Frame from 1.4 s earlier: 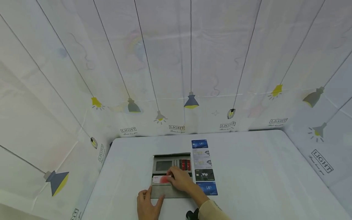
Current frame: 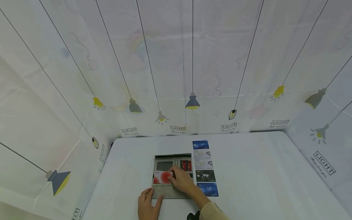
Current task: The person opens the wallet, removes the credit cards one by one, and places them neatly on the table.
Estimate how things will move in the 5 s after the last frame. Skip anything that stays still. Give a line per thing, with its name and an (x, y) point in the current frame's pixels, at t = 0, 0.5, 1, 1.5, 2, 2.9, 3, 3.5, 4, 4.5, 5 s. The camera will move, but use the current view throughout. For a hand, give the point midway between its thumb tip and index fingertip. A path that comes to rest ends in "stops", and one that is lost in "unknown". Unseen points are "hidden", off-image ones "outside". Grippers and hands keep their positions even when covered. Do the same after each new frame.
red and white card: (163, 177) (166, 174) (175, 166) (194, 154) (213, 145) (217, 144) stops
right hand: (173, 173) (177, 169) (185, 159) (205, 148) (223, 143) (227, 144) (227, 144) (227, 145) (227, 145) (228, 145) (221, 145)

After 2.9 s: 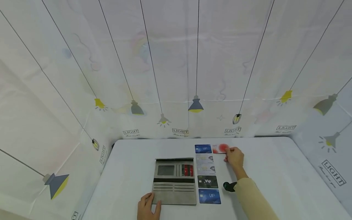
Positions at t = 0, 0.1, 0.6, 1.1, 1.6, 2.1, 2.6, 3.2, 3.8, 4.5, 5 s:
right hand: (230, 149) (230, 149) (230, 150) (231, 150) (231, 149) (225, 149) (212, 152) (201, 158) (193, 164) (188, 170) (187, 167)

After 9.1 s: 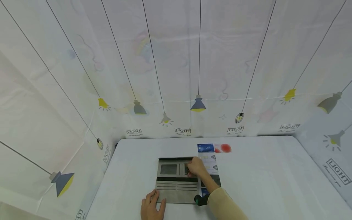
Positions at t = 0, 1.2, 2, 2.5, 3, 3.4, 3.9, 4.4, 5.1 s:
black VIP card: (186, 169) (186, 169) (188, 169) (188, 169) (190, 169) (191, 169) (195, 166) (206, 155) (226, 156)
right hand: (192, 166) (191, 166) (195, 167) (194, 168) (197, 165) (200, 165) (205, 161) (217, 156) (236, 156)

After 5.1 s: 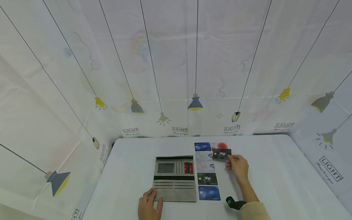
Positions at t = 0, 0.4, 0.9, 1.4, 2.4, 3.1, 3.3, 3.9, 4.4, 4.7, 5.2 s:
right hand: (232, 154) (234, 157) (234, 157) (233, 157) (234, 157) (234, 158) (233, 157) (226, 154) (218, 154) (213, 154) (206, 158)

